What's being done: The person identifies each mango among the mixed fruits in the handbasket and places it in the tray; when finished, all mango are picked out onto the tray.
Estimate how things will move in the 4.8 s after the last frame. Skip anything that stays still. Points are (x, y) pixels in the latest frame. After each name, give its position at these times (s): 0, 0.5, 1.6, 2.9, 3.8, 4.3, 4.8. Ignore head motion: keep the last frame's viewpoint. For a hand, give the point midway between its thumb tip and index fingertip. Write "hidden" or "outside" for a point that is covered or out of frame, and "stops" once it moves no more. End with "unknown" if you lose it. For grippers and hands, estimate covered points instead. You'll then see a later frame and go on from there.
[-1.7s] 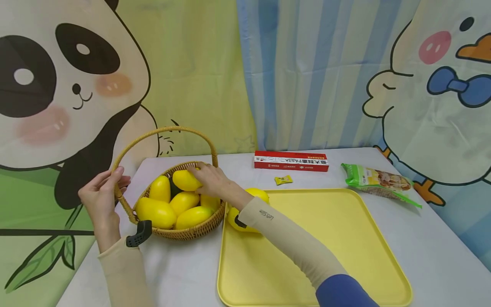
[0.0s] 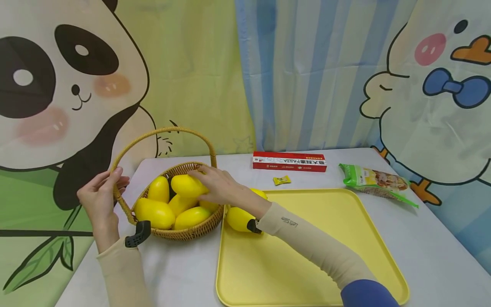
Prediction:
yellow mango: (189, 186) (196, 186) (213, 187) (246, 186) (261, 187) (271, 189) (282, 193)
right hand: (190, 186) (194, 187) (214, 188) (248, 189) (263, 190) (273, 192) (283, 196)

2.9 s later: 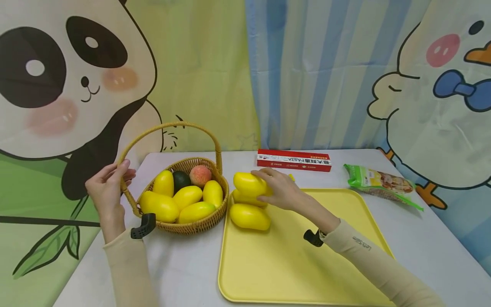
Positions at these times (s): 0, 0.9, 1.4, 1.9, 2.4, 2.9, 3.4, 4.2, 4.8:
yellow mango: (251, 183) (266, 184) (275, 188) (286, 192) (291, 197) (290, 200) stops
right hand: (252, 186) (267, 187) (277, 190) (287, 194) (292, 199) (291, 202) (290, 203) (289, 202) (257, 193)

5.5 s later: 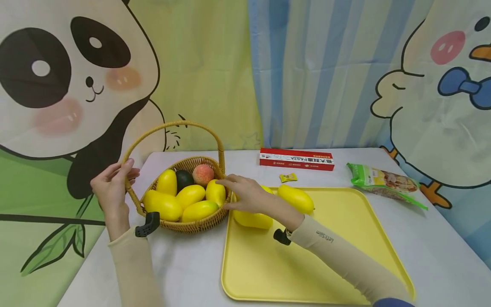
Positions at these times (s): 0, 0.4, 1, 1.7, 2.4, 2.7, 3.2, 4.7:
right hand: (217, 196) (201, 201) (192, 207) (187, 209) (185, 211) (184, 213) (184, 215) (193, 207)

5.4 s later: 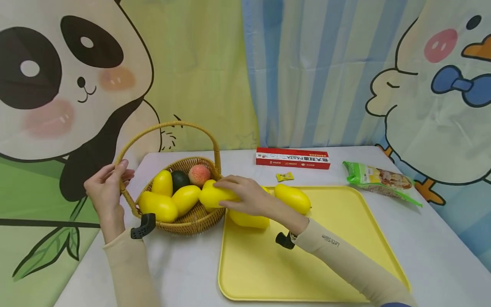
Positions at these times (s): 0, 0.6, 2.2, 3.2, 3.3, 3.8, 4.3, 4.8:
yellow mango: (219, 197) (241, 192) (280, 209) (279, 214) (279, 214) (280, 217) (283, 219) (283, 219)
right hand: (214, 196) (237, 191) (277, 210) (278, 215) (278, 215) (274, 217) (258, 207) (224, 194)

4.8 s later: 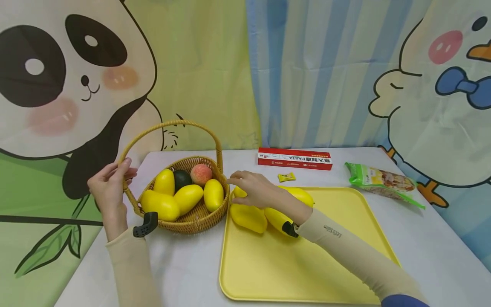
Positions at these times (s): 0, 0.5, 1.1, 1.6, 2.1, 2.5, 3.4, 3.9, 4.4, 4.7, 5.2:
yellow mango: (188, 199) (188, 199) (188, 199) (185, 200) (184, 202) (184, 202) (184, 202) (187, 197) (193, 193) (200, 191) (212, 189)
right hand: (226, 194) (199, 193) (184, 197) (179, 201) (177, 202) (177, 203) (177, 205) (182, 198) (190, 193) (196, 191) (209, 189)

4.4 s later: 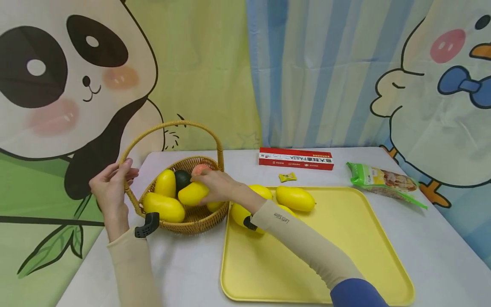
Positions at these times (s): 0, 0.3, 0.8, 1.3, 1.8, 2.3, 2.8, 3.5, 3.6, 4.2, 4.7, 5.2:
yellow mango: (194, 194) (201, 192) (213, 189) (234, 190) (255, 188) (281, 188) (309, 188) (334, 192) (336, 193) (334, 198) stops
right hand: (191, 193) (197, 191) (210, 189) (232, 190) (254, 188) (280, 188) (308, 188) (333, 192) (334, 193) (332, 198) (331, 199) (316, 191)

